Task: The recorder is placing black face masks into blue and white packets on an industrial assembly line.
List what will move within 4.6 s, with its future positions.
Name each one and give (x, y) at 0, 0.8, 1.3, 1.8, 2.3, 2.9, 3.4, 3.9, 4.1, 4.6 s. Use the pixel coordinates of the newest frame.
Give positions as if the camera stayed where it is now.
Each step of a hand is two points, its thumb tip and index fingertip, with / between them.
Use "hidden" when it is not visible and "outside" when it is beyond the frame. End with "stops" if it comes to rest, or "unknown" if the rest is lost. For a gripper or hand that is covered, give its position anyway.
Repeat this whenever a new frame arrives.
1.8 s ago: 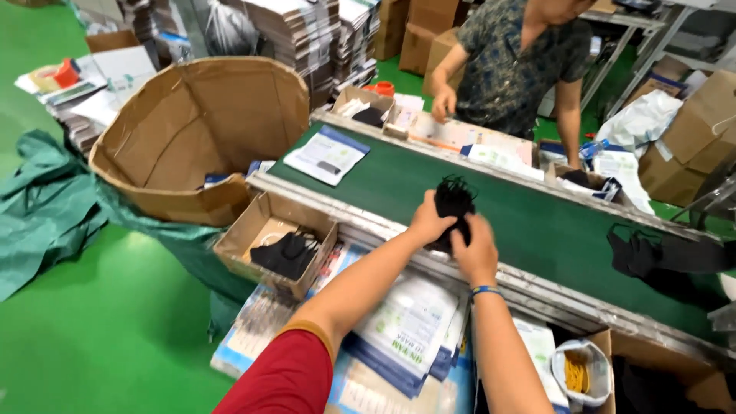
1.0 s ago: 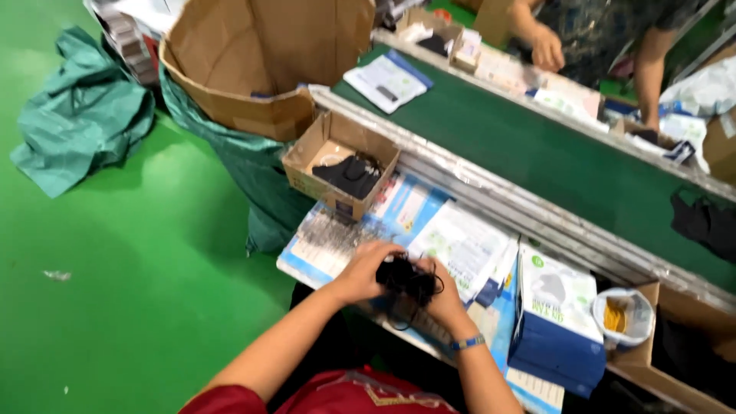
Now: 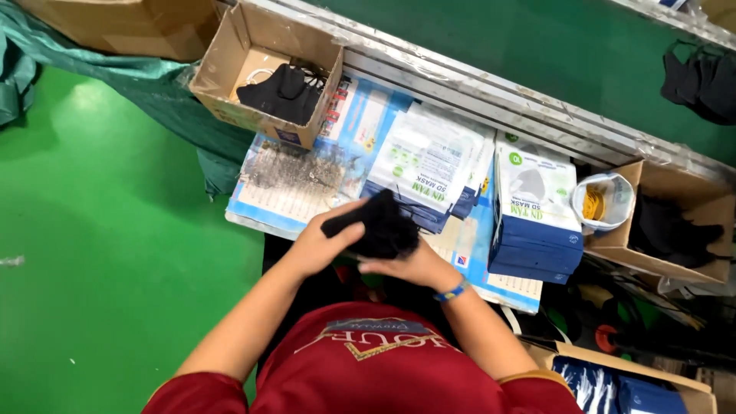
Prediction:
stack of black face masks: (377, 227) (395, 267) (381, 214) (368, 220) (357, 209) hidden hidden hidden hidden hidden
blue and white mask packet: (420, 167) (415, 152) (436, 224) (399, 186) (402, 202) (416, 299) (425, 287) outside outside hidden
stack of black face masks: (699, 83) (699, 83) (699, 83) (699, 83) (699, 83) (699, 83) (699, 83) (699, 83) (625, 50) (494, 11)
left hand: (357, 236)/(364, 199) (397, 260)/(396, 243) (374, 204)/(388, 183) (374, 200)/(380, 180) (372, 219)/(388, 204) (394, 291)/(396, 284) (413, 260)/(405, 253) (296, 80)/(305, 85) (331, 143)/(334, 144) (474, 21)/(437, 9)
right hand: (375, 250)/(374, 219) (410, 190)/(409, 175) (416, 190)/(404, 182) (395, 204)/(396, 180) (369, 243)/(365, 207) (412, 278)/(409, 271) (447, 252)/(451, 253) (582, 77)/(630, 51) (598, 72)/(628, 65) (485, 44)/(492, 44)

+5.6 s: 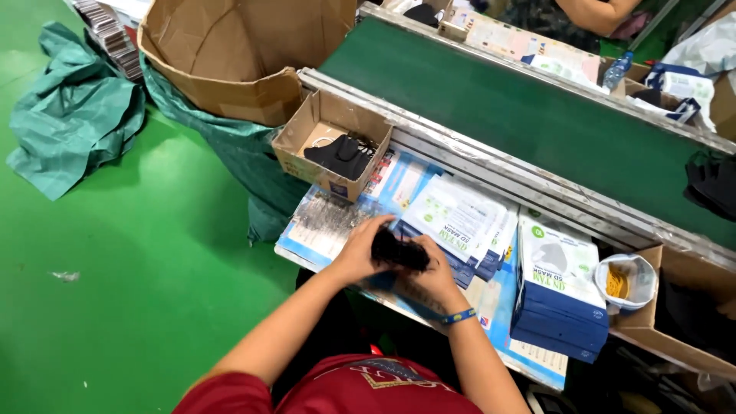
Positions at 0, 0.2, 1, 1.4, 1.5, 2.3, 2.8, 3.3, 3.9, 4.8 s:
stack of black face masks: (399, 251) (390, 269) (352, 275) (406, 289) (407, 304) (401, 252) (381, 244) hidden hidden hidden
blue and white mask packet: (449, 224) (449, 224) (449, 224) (447, 216) (448, 215) (445, 249) (447, 238) (417, 329) (429, 305) (464, 306)
left hand: (398, 268)/(388, 213) (386, 284)/(384, 247) (347, 279)/(354, 262) (402, 288)/(419, 251) (410, 297)/(417, 276) (398, 245)/(410, 231) (396, 246)/(401, 238) (421, 351)/(433, 342) (421, 298)/(414, 291) (449, 297)/(445, 281)
right hand: (398, 271)/(400, 242) (391, 282)/(398, 253) (427, 266)/(427, 254) (431, 254)/(436, 256) (440, 241)/(444, 243) (440, 236)/(431, 226) (399, 261)/(401, 229) (405, 332)/(411, 284) (439, 296)/(441, 291) (474, 299)/(483, 304)

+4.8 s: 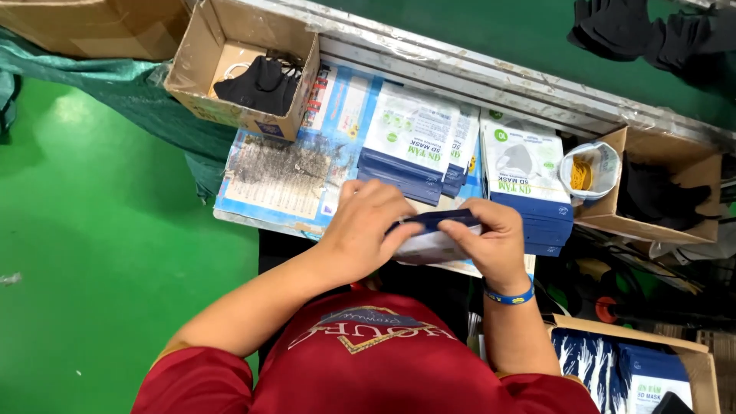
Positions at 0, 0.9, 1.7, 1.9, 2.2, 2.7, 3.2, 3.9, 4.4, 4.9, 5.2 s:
blue and white mask packet: (435, 236) (427, 228) outside outside outside hidden hidden hidden hidden hidden hidden
stack of black face masks: (612, 25) (612, 25) (612, 25) outside outside outside (349, 189) (362, 215) (380, 228) (386, 238) (392, 237)
left hand: (417, 234)/(410, 216) (392, 228)/(385, 214) outside/(228, 2) (286, 20)/(289, 14) outside (421, 16)/outside (341, 206)/(326, 144) (340, 233)/(338, 203) (376, 229)/(384, 183) (381, 231)/(386, 213) (384, 233)/(385, 215)
right hand: (445, 225)/(455, 227) (450, 225)/(451, 222) (535, 10)/(533, 1) (524, 2)/outside (430, 10)/outside outside (366, 207)/(350, 160) (370, 248)/(362, 210) (396, 188)/(396, 183) (395, 183)/(403, 180) (397, 178)/(405, 178)

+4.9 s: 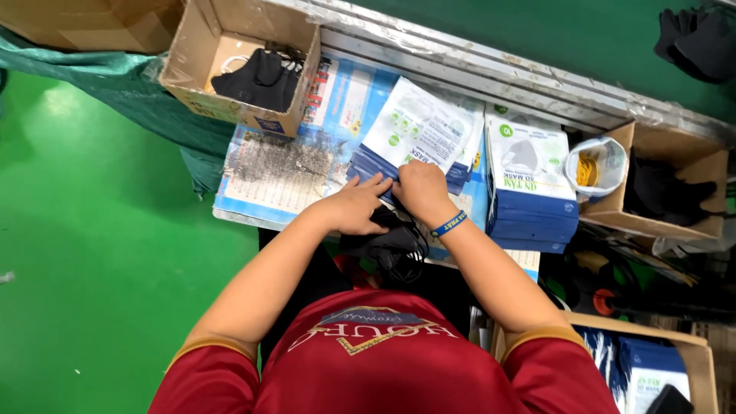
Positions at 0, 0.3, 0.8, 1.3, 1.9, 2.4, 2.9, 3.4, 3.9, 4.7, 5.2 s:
stack of black face masks: (389, 244) (395, 243) (391, 250) (359, 209) (341, 192) (373, 209) hidden hidden hidden hidden hidden
blue and white mask packet: (412, 138) (414, 137) (410, 141) (412, 177) (417, 175) (439, 209) (411, 282) (403, 270) (416, 261) (347, 24) outside
stack of black face masks: (696, 44) (696, 44) (696, 44) (696, 44) (696, 44) (696, 44) (696, 44) (696, 44) (696, 44) (696, 44) outside
left hand: (383, 234)/(388, 215) (386, 235)/(387, 217) (385, 233)/(382, 208) (361, 186)/(374, 163) (370, 196)/(376, 179) (390, 221)/(412, 214) (399, 290)/(398, 282) (398, 251)/(394, 242) (408, 248)/(390, 242) (271, 66)/(284, 74) (403, 31)/(380, 13)
right hand: (397, 184)/(405, 181) (399, 179)/(407, 179) (394, 156)/(391, 146) (407, 162)/(397, 151) (376, 211)/(372, 175) (397, 234)/(392, 201) (406, 275)/(403, 250) (416, 242)/(414, 241) (452, 237)/(450, 233) (536, 69)/(557, 33) (481, 22)/(502, 10)

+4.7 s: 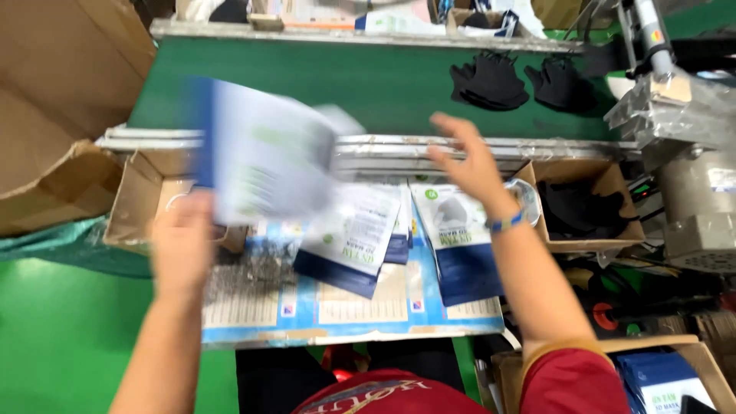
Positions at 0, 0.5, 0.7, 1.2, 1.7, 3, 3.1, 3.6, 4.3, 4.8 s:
blue and white mask packet: (267, 155) (94, 119) (94, 119) hidden hidden hidden hidden hidden hidden hidden
stack of black face masks: (489, 83) (379, 95) (343, 109) (346, 132) (306, 305) (322, 333) (286, 362) (350, 330) (304, 324) (299, 320)
blue and white mask packet: (351, 236) (351, 236) (351, 236) (351, 236) (351, 236) (351, 236) (351, 236) (345, 228) (356, 273) (354, 287)
left hand: (205, 206)/(219, 208) (321, 144)/(300, 133) (336, 93)/(323, 114) (339, 162)/(315, 120) (306, 310)/(274, 263) (297, 359)/(300, 327) (285, 359)/(298, 330) (347, 323)/(336, 292) (299, 313)/(308, 288) (308, 310)/(318, 293)
right hand: (432, 151)/(440, 121) (389, 117)/(403, 104) (358, 134)/(362, 117) (381, 138)/(382, 114) (317, 306)/(308, 278) (344, 332)/(335, 317) (350, 296)/(345, 285) (350, 253)/(358, 250) (341, 275)/(332, 273) (321, 316)/(310, 287)

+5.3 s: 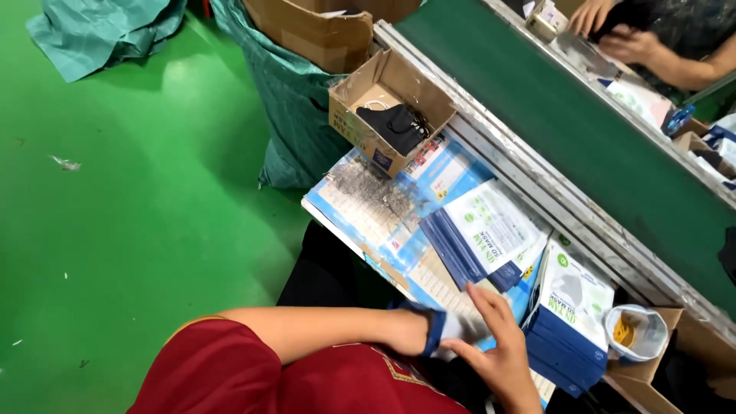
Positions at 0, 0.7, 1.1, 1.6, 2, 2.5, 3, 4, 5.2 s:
blue and white mask packet: (454, 328) (441, 331) (476, 277) (498, 13) (498, 13) hidden hidden hidden hidden
stack of black face masks: (729, 253) (729, 253) (729, 253) (729, 253) (729, 253) (709, 193) (584, 120) (444, 244) (415, 230)
left hand: (442, 346)/(446, 342) (440, 309)/(435, 300) (455, 232)/(455, 235) (418, 225)/(424, 202) (422, 242)/(428, 222) (428, 236)/(433, 218) (558, 123)/(527, 110) (422, 269)/(425, 219) (407, 237)/(399, 224)
right hand: (443, 341)/(456, 297) (457, 309)/(454, 311) (548, 315)/(546, 305) (482, 297)/(497, 284) (485, 294)/(502, 281) (682, 205)/(717, 214) (560, 151)/(581, 144) (429, 277)/(443, 259) (459, 259)/(462, 258)

